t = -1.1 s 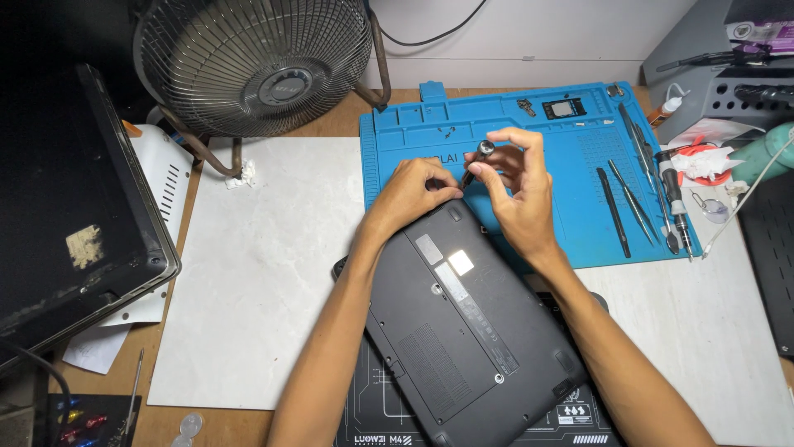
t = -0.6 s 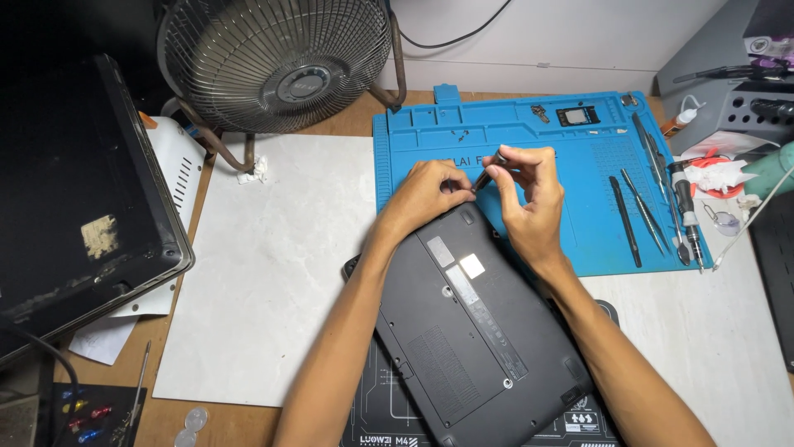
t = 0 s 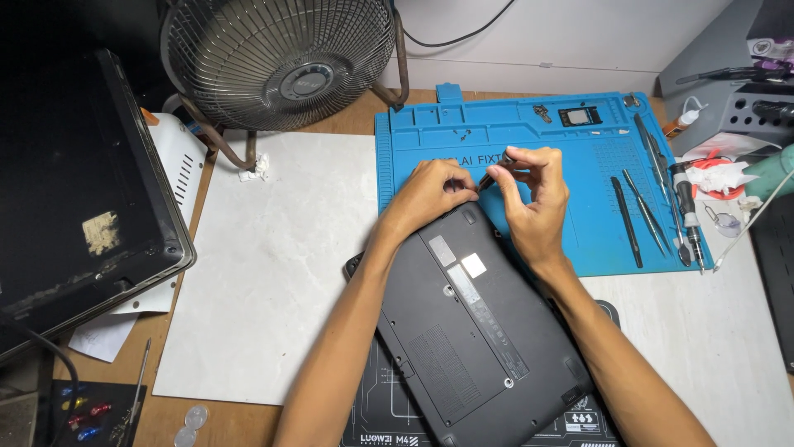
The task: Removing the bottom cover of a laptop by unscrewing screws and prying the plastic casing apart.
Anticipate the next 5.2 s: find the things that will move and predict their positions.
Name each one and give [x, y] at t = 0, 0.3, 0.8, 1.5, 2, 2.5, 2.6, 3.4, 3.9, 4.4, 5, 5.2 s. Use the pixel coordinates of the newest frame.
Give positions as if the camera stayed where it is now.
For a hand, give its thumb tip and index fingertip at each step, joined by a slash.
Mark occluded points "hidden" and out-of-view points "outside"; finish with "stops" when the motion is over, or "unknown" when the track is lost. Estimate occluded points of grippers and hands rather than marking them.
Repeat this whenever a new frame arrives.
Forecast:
right hand: [494, 167]/[511, 150] [493, 169]/[506, 157] [485, 174]/[496, 147] [479, 180]/[497, 150] [481, 181]/[498, 147] stops

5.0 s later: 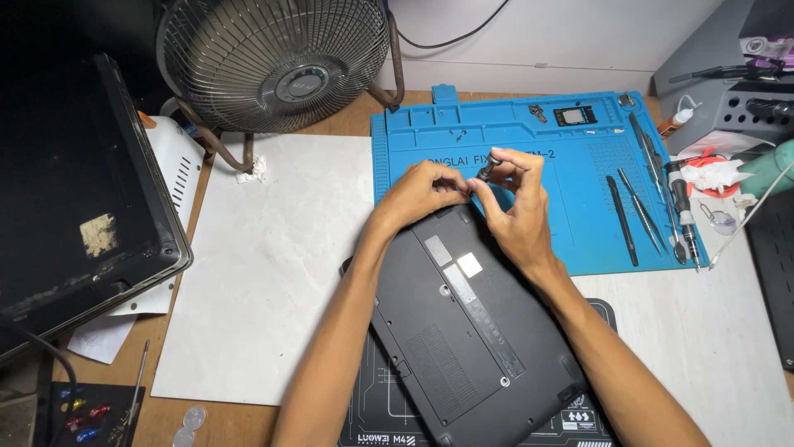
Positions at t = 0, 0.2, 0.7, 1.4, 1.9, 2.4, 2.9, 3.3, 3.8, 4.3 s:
precision screwdriver with silver cap: [485, 171] [482, 169] [485, 171] [486, 170] [514, 189] [515, 196] [514, 206] stops
left hand: [470, 203]/[470, 193] [469, 202]/[469, 193] [470, 202]/[471, 193] [470, 200]/[471, 196] [501, 231]/[499, 224] [500, 235]/[497, 228] [497, 237]/[497, 228] stops
right hand: [477, 182]/[497, 148] [477, 180]/[495, 143] [475, 182]/[496, 150] [475, 183]/[484, 156] [507, 207]/[499, 191] [507, 215]/[504, 201] [501, 229]/[510, 214] [505, 226]/[494, 219] [512, 222]/[502, 210] [505, 225]/[497, 214]

